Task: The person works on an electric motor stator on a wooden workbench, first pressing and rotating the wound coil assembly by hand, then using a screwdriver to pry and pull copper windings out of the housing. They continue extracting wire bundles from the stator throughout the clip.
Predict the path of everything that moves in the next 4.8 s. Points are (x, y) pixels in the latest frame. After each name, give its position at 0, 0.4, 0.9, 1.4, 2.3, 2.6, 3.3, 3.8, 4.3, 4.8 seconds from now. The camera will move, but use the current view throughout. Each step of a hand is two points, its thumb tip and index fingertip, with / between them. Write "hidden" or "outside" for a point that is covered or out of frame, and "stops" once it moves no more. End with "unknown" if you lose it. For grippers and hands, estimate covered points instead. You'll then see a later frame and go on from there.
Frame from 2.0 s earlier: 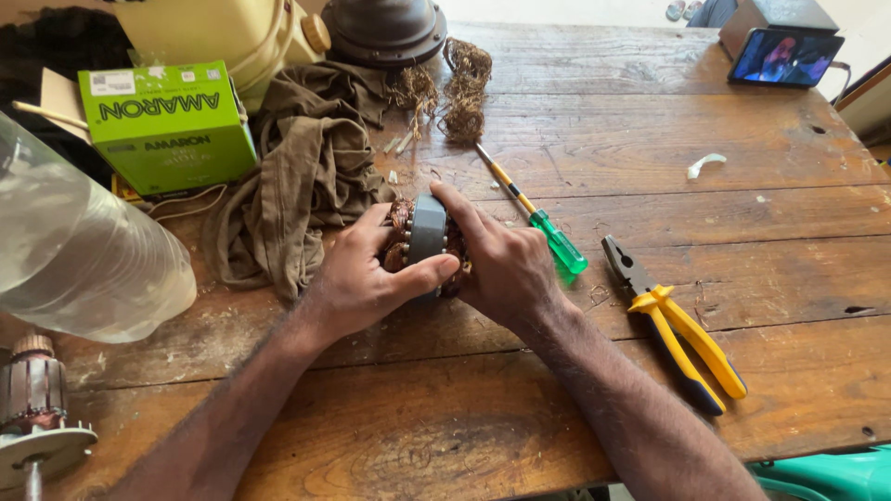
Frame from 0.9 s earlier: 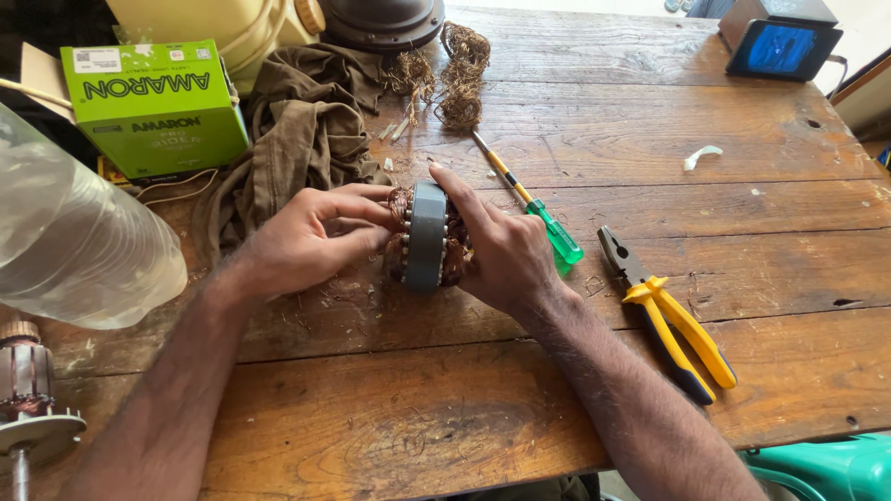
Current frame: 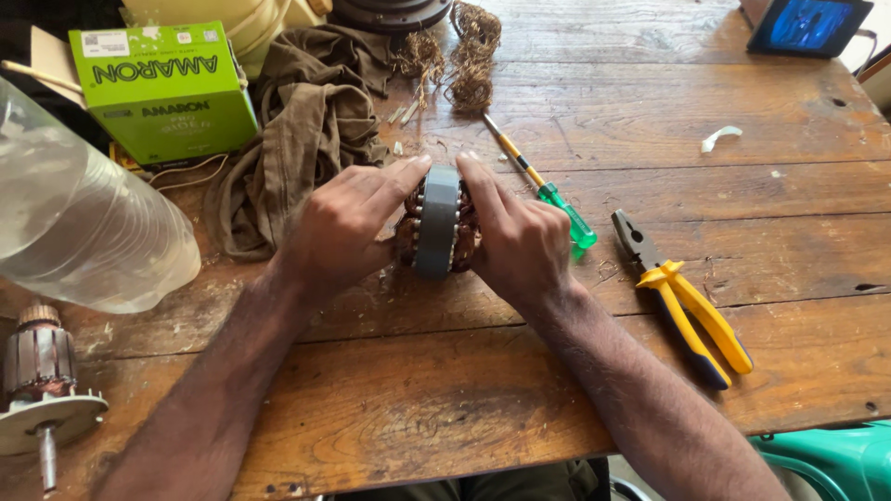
left hand: (411, 220)/(421, 157) (421, 209)/(419, 157) (432, 220)/(419, 155) stops
right hand: (459, 216)/(464, 155) (452, 220)/(464, 158) (447, 225)/(460, 159) stops

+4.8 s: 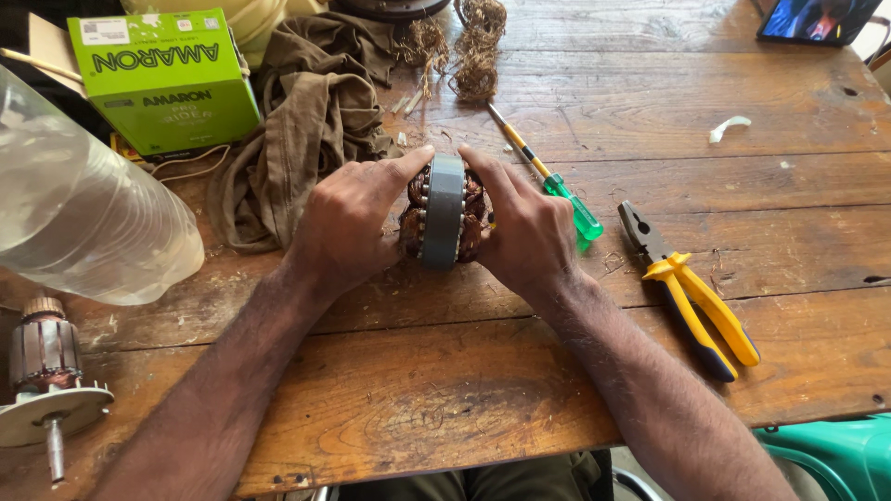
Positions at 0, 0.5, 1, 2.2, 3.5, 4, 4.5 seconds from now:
left hand: (435, 208)/(426, 144) (431, 205)/(426, 144) (436, 213)/(427, 145) (411, 188)/(439, 153) (412, 196)/(438, 153) stops
right hand: (452, 220)/(464, 144) (463, 219)/(461, 143) (462, 225)/(461, 142) (457, 216)/(470, 156) (457, 216)/(469, 165) stops

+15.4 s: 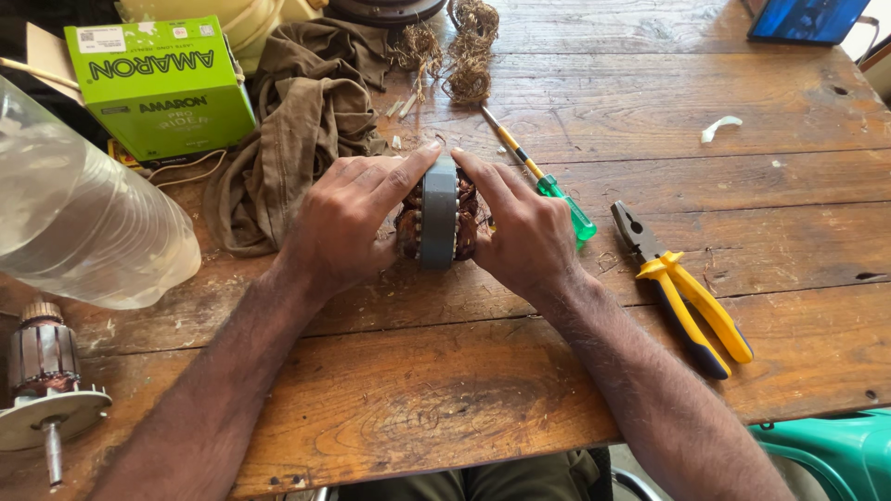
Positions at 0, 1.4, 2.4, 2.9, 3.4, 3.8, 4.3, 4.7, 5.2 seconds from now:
left hand: (416, 207)/(430, 144) (407, 203)/(429, 143) (422, 206)/(424, 143) (412, 211)/(398, 195) (409, 222)/(414, 192) (411, 224)/(415, 192) (417, 212)/(411, 183) (413, 217)/(406, 194) (413, 214)/(405, 190)
right hand: (455, 224)/(459, 146) (447, 222)/(458, 145) (453, 212)/(457, 147) (457, 225)/(463, 198) (457, 231)/(456, 207) (458, 230)/(457, 207) (458, 227)/(460, 206) stops

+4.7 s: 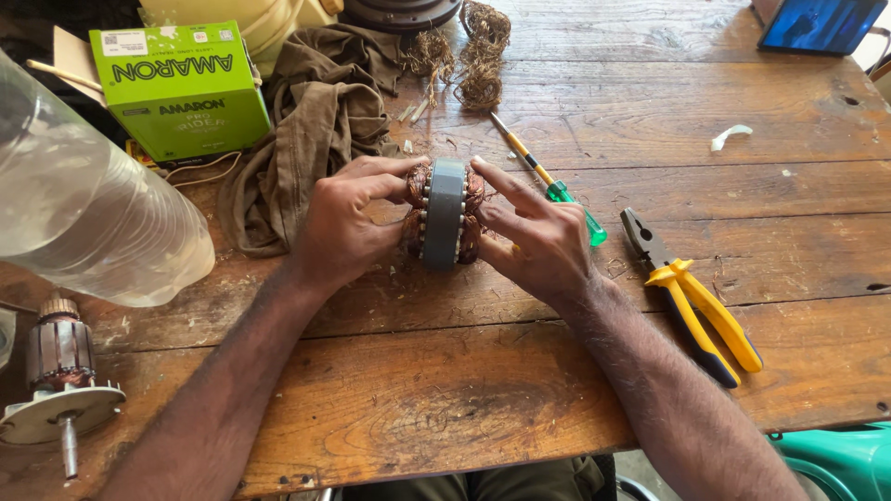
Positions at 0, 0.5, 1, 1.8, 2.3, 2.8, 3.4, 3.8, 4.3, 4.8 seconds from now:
left hand: (425, 221)/(418, 198) (425, 218)/(417, 194) (423, 219)/(419, 194) (423, 220)/(420, 197) (424, 218)/(420, 195) (428, 219)/(424, 183) (429, 218)/(425, 184) (428, 216)/(421, 190) (429, 215)/(424, 189) (438, 210)/(407, 160)
right hand: (468, 229)/(472, 209) (472, 232)/(475, 212) (469, 233)/(473, 212) (469, 235)/(471, 212) (467, 234)/(473, 212) (468, 231)/(468, 205) (469, 230)/(470, 209) (470, 230)/(470, 210) (473, 233)/(472, 210) (473, 214)/(493, 166)

